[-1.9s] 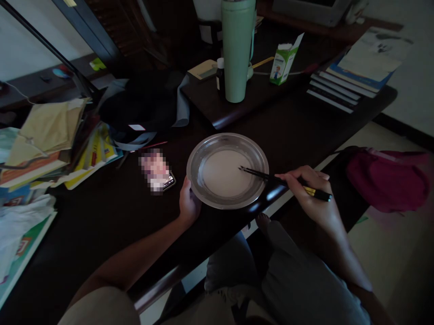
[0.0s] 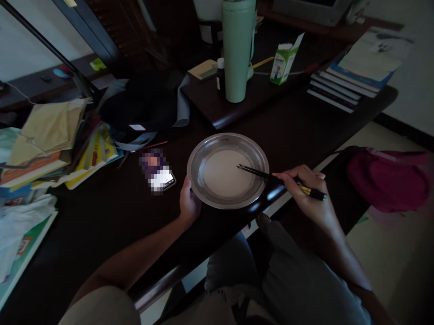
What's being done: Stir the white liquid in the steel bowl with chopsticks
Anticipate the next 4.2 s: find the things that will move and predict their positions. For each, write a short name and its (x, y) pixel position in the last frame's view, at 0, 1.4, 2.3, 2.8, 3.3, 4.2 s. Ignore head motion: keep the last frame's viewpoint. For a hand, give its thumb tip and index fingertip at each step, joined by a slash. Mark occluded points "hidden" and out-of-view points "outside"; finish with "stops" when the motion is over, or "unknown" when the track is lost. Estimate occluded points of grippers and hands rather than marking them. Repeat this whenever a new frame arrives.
pair of black chopsticks with gold bands: (281, 181) (265, 191) (281, 194) (263, 177) (286, 192) (283, 182)
right hand: (281, 174)/(279, 183) (264, 183)/(262, 192) (278, 183)/(275, 195) (264, 172)/(260, 178) (282, 182)/(279, 193) (282, 172)/(281, 183)

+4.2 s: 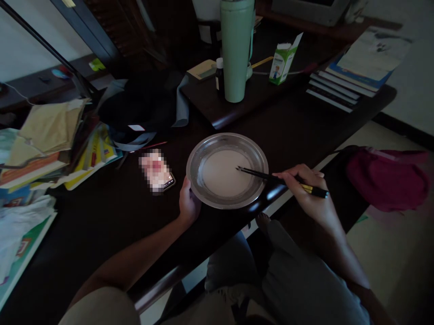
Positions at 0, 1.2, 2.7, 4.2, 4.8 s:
pair of black chopsticks with gold bands: (282, 181) (284, 191) (254, 181) (279, 182) (258, 186)
right hand: (281, 172)/(281, 183) (281, 180)/(279, 191) (255, 176)/(251, 182) (279, 174)/(275, 184) (258, 181)/(254, 188)

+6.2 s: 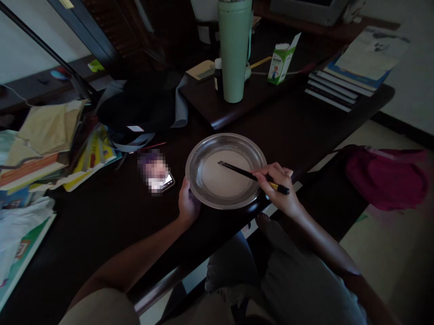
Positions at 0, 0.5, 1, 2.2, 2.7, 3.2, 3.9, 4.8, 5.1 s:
pair of black chopsticks with gold bands: (254, 177) (283, 192) (252, 178) (260, 175) (285, 191) (256, 176) (261, 186) (275, 190) (255, 182)
right hand: (255, 173)/(253, 180) (280, 181)/(278, 193) (253, 174)/(251, 181) (260, 171)/(258, 177) (282, 180)/(280, 192) (257, 173)/(253, 179) (261, 178)/(260, 188) (274, 181)/(271, 191) (257, 176)/(254, 183)

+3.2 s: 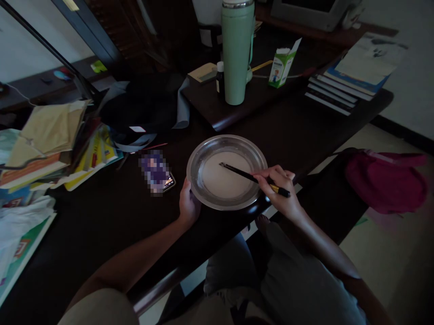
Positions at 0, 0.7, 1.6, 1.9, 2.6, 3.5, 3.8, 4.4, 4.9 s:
pair of black chopsticks with gold bands: (255, 179) (260, 189) (274, 194) (254, 184) (279, 193) (274, 180) (281, 191) (253, 178) (282, 190)
right hand: (256, 176)/(252, 181) (260, 181)/(259, 191) (273, 184)/(270, 195) (255, 178)/(253, 186) (277, 182)/(275, 193) (274, 174)/(272, 182) (278, 180)/(277, 190) (255, 174)/(253, 181) (280, 179)/(279, 191)

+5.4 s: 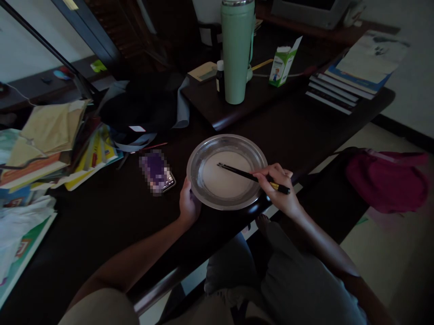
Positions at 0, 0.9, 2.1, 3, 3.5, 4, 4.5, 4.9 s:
pair of black chopsticks with gold bands: (254, 178) (256, 188) (251, 183) (261, 190) (261, 176) (279, 193) (255, 178) (282, 184)
right hand: (255, 173)/(252, 179) (255, 181)/(253, 189) (251, 179)/(248, 185) (261, 183)/(258, 191) (262, 172)/(258, 178) (275, 181)/(273, 192) (256, 174)/(252, 180) (281, 175)/(278, 185)

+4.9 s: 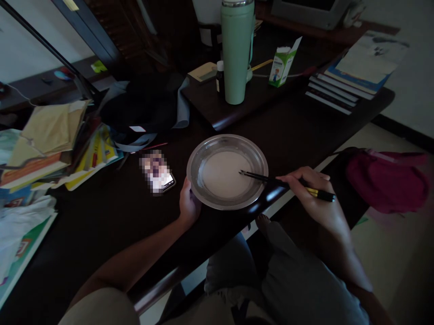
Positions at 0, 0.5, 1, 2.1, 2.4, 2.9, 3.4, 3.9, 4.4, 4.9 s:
pair of black chopsticks with gold bands: (287, 185) (257, 186) (284, 183) (292, 187) (271, 194) (265, 178) (285, 198) (256, 180) (287, 190) (255, 186)
right hand: (285, 175)/(282, 186) (258, 180)/(254, 187) (283, 175)/(280, 185) (291, 179)/(287, 188) (272, 185)/(267, 195) (266, 174)/(263, 181) (283, 189)/(278, 197) (257, 176)/(254, 182) (284, 183)/(280, 191) (255, 181)/(252, 188)

